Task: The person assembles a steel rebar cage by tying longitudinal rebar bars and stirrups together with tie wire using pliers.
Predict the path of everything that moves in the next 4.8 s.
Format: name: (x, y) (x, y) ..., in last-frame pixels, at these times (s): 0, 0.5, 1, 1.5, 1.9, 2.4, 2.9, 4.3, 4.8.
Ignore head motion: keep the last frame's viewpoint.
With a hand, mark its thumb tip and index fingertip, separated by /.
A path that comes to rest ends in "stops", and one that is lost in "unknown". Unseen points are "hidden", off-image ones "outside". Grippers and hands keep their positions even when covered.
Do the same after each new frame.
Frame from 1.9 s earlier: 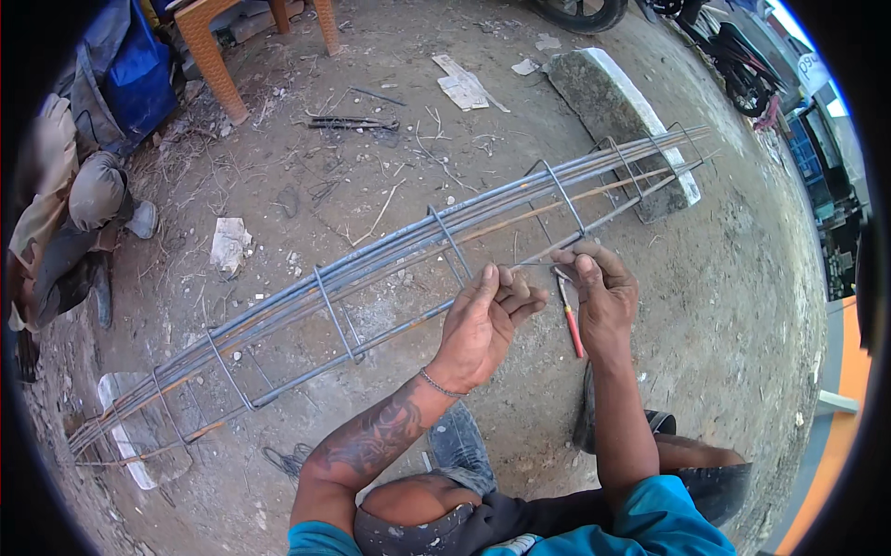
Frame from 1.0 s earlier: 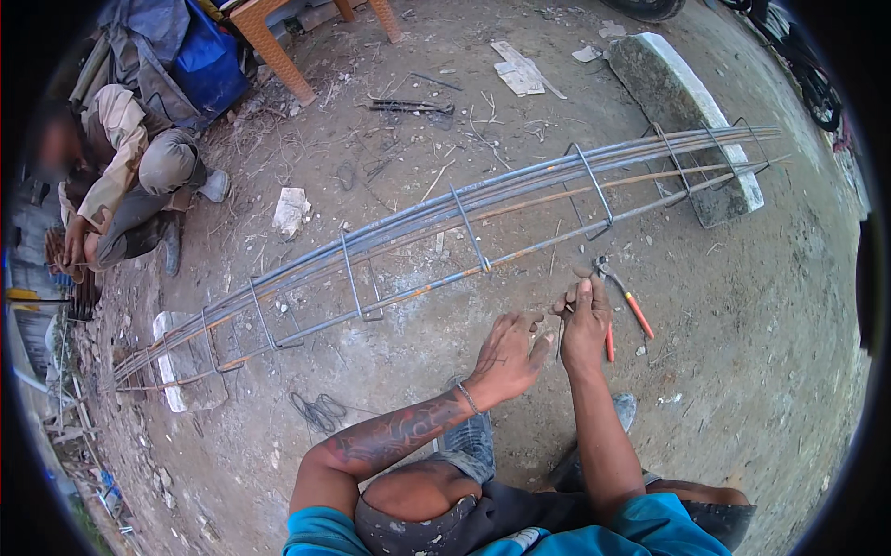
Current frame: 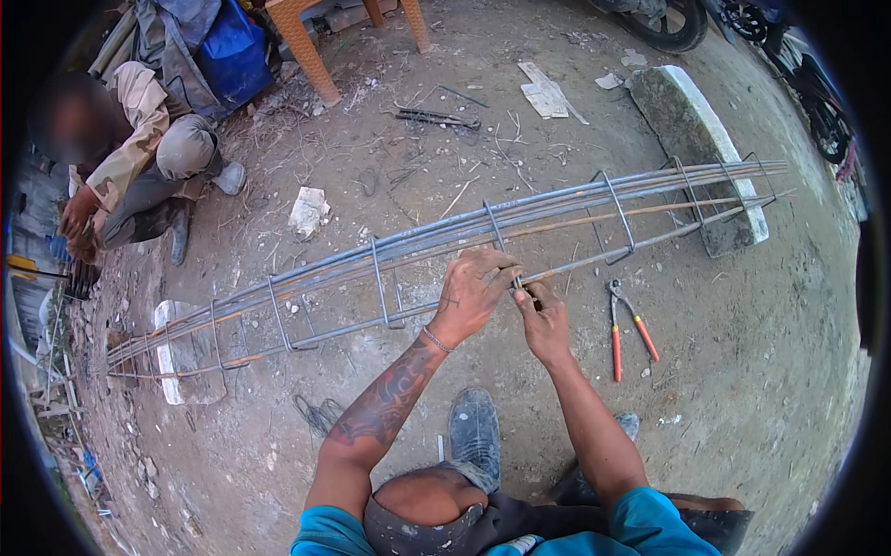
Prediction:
left hand: (513, 278)/(515, 272) (505, 324)/(515, 301) (501, 296)/(483, 285) (509, 274)/(510, 291) (501, 282)/(504, 291) (505, 277)/(502, 280) (505, 298)/(502, 287) (506, 293)/(510, 283) (507, 280)/(504, 273)

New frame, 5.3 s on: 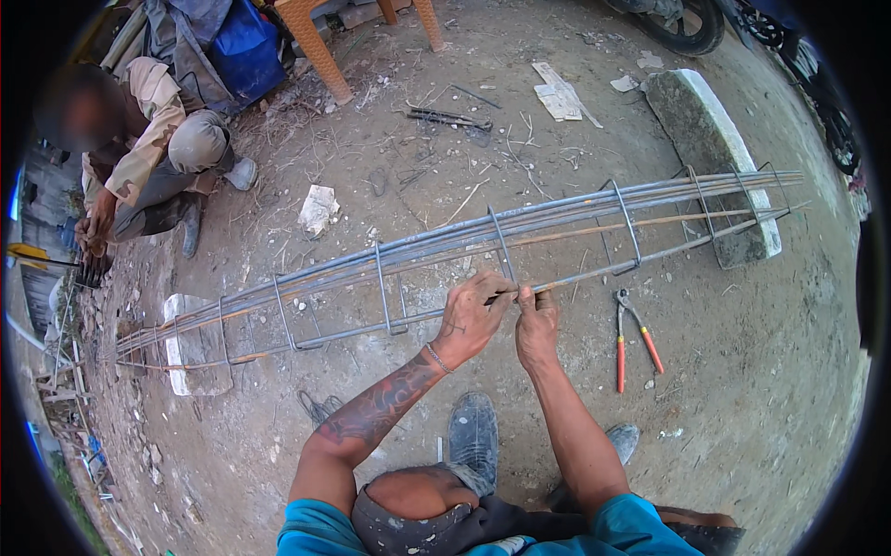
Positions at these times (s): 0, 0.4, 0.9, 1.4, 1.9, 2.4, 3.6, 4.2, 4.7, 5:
red-handled pliers: (631, 332) (631, 332) (631, 332) (631, 332) (631, 332) (631, 332) (561, 391) (542, 379) (572, 365) (581, 378)
short piece of tie wire: (514, 291) (522, 295) (532, 288) (525, 295) (522, 296) (512, 303) (529, 304) (523, 300) (530, 304) (534, 305)
left hand: (509, 299)/(508, 287) (516, 305)/(516, 299) (529, 297)/(518, 286) (520, 297)/(511, 293) (514, 298)/(507, 298) (506, 305)/(506, 308) (516, 306)/(516, 306) (514, 311)/(518, 300) (544, 345)/(553, 290) (569, 376)/(592, 348)
right hand: (522, 285)/(516, 284) (532, 312)/(531, 309) (544, 281)/(556, 282) (537, 317)/(552, 296) (520, 309)/(527, 301) (549, 325)/(582, 299) (556, 406)/(549, 396) (535, 382)/(526, 386) (562, 388)/(582, 372) (551, 400)/(581, 373)

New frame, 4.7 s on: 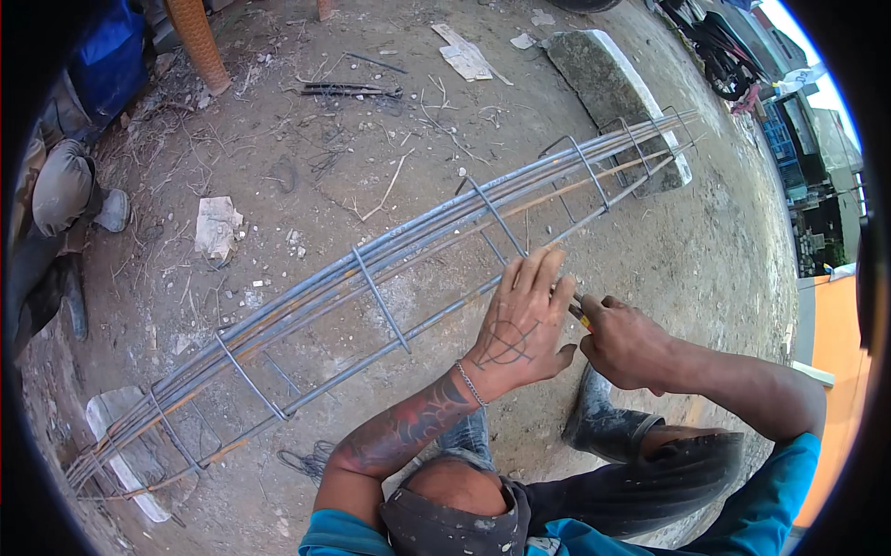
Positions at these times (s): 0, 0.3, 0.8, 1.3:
red-handled pliers: (582, 317) (590, 326) (582, 326) (588, 291)
left hand: (568, 309)/(579, 256) (577, 327)/(589, 297) (553, 298)/(554, 239) (504, 230)/(466, 179)
right hand: (590, 340)/(596, 320) (584, 354)/(596, 322) (590, 361)/(606, 379) (620, 302)/(620, 290)

